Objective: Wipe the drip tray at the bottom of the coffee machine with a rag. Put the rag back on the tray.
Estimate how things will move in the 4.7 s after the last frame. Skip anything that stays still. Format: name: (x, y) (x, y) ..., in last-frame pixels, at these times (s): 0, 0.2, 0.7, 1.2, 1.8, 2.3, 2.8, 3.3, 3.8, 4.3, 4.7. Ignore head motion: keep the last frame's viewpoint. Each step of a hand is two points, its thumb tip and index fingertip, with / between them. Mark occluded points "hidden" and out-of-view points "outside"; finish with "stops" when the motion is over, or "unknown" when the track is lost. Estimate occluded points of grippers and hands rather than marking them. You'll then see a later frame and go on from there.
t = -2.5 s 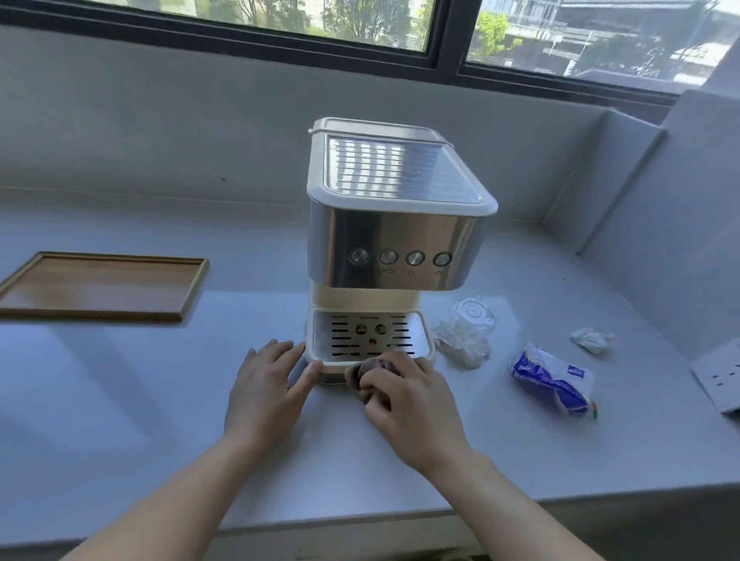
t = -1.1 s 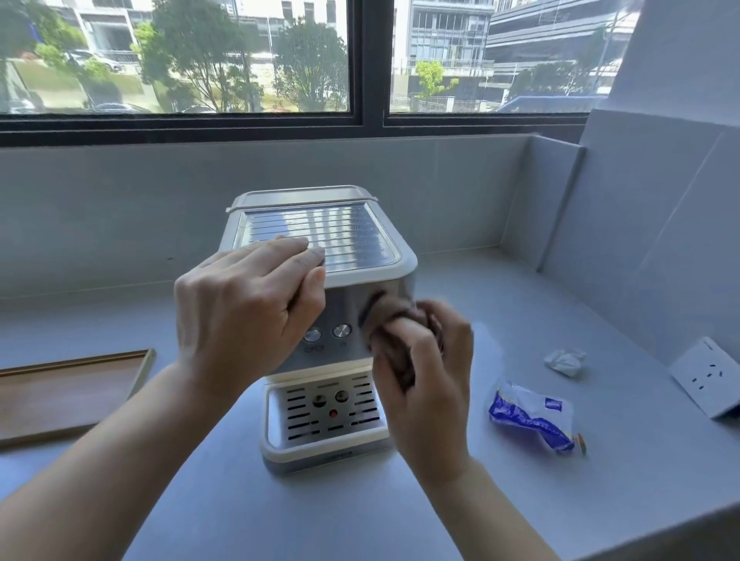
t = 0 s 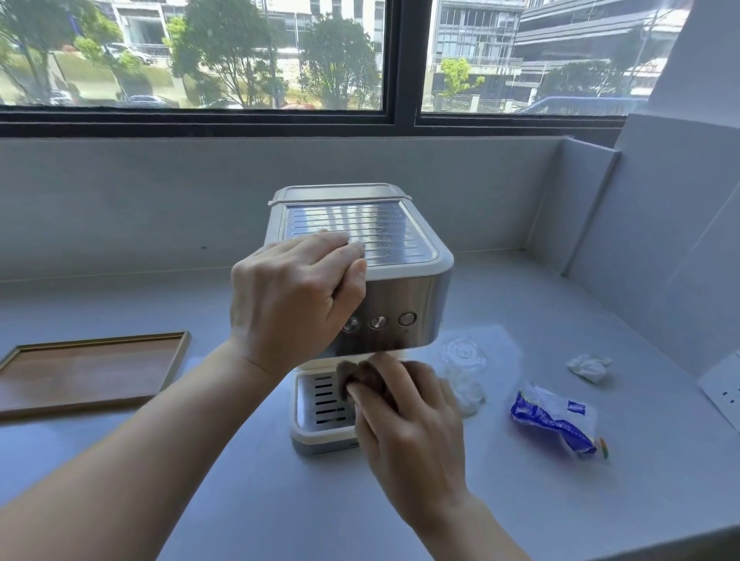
gray-brown rag: (364, 382) (387, 402) (366, 421) (207, 501) (127, 497) (124, 515) (143, 491) (105, 496) stops
blue and white tissue packet: (556, 421) (556, 421) (556, 421) (556, 421) (556, 421) (556, 421) (556, 421) (556, 421) (556, 421) (556, 421) (530, 411)
left hand: (354, 250)/(359, 249) (349, 252)/(355, 253) (238, 428)/(237, 370) (150, 559)/(138, 510) (25, 528)/(29, 509) (30, 546)/(33, 526) (21, 541)/(35, 456) (152, 495)/(162, 404) (382, 512)/(387, 417) (516, 442)/(501, 411) (476, 404)/(468, 381)
right hand: (369, 391)/(356, 383) (379, 417)/(368, 409) (343, 460)/(332, 431) (146, 547)/(122, 482) (70, 518)/(43, 486) (80, 517)/(81, 482) (83, 511)/(98, 438) (225, 501)/(248, 427) (474, 507)/(475, 434) (605, 441)/(591, 408) (550, 433)/(545, 383)

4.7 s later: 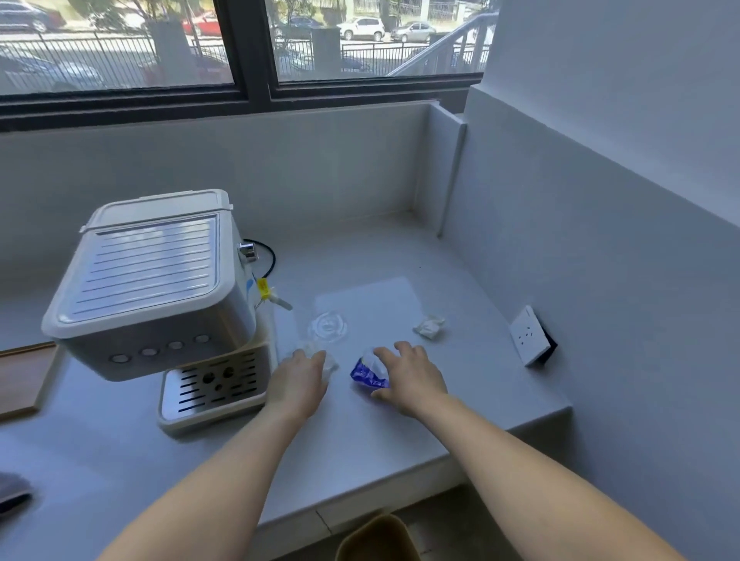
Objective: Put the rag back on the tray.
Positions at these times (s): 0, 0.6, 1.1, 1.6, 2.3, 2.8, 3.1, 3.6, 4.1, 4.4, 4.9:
blue and white tissue packet: (370, 371) (384, 383) (412, 438) (433, 552) outside outside stops
large crumpled white tissue: (321, 362) (335, 390) (362, 440) (372, 534) outside (382, 555) (382, 555) (382, 555) hidden hidden hidden
small crumpled white tissue: (429, 329) (429, 329) (429, 329) (429, 329) (429, 329) (429, 329) (429, 329) (429, 329) (429, 329) (429, 329) (428, 352)
left hand: (321, 375)/(320, 355) (316, 402)/(318, 405) (341, 476)/(348, 475) outside outside outside/(378, 557) outside/(379, 559) outside/(384, 547) (380, 457)/(375, 427) (348, 363)/(344, 345) (342, 332)/(341, 308)
right hand: (372, 391)/(378, 350) (390, 404)/(393, 388) (417, 470)/(425, 436) outside/(447, 547) outside outside outside outside/(424, 554) (435, 456)/(433, 430) (420, 371)/(423, 350) (418, 336)/(415, 324)

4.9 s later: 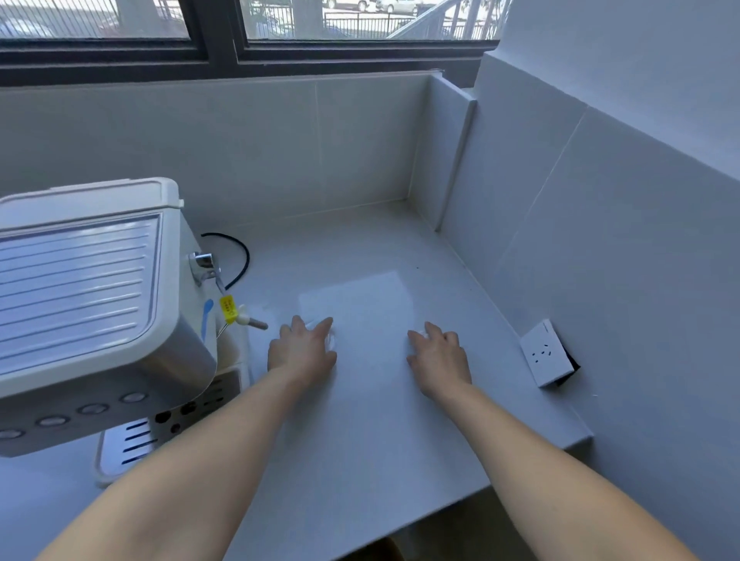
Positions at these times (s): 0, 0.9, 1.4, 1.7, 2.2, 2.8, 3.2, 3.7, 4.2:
small crumpled white tissue: (428, 369) (429, 451) outside outside outside hidden hidden hidden hidden
clear plastic lid: (320, 335) (353, 452) outside outside outside hidden hidden hidden hidden
left hand: (329, 349)/(327, 319) (379, 481)/(360, 428) outside outside outside outside outside outside outside
right hand: (418, 352)/(414, 336) (430, 461)/(420, 447) outside outside outside outside outside outside outside

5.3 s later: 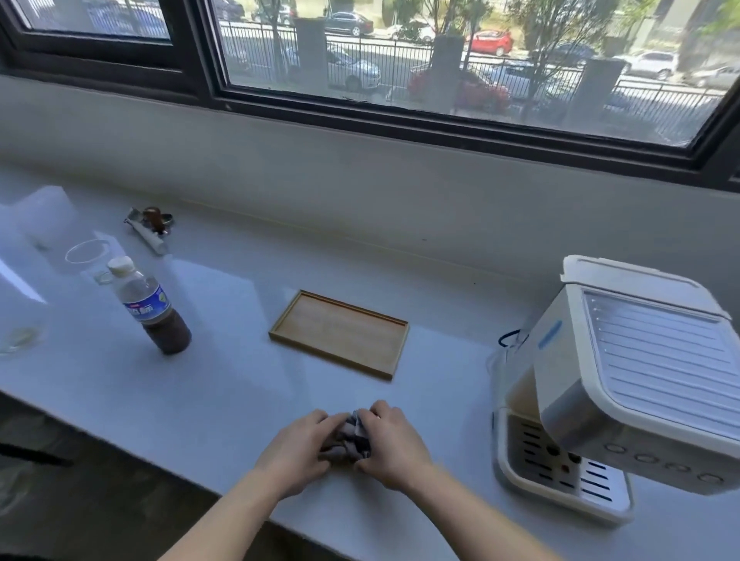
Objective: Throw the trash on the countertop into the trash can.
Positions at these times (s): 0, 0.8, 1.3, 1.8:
gray-brown rag: (346, 440) (342, 346) (351, 322) (350, 331)
left hand: (327, 458)/(349, 412) (327, 347)/(342, 334) (337, 322)/(351, 311) (336, 331)/(348, 319)
right hand: (360, 457)/(360, 425) (350, 354)/(358, 347) (357, 326)/(362, 318) (359, 334)/(362, 324)

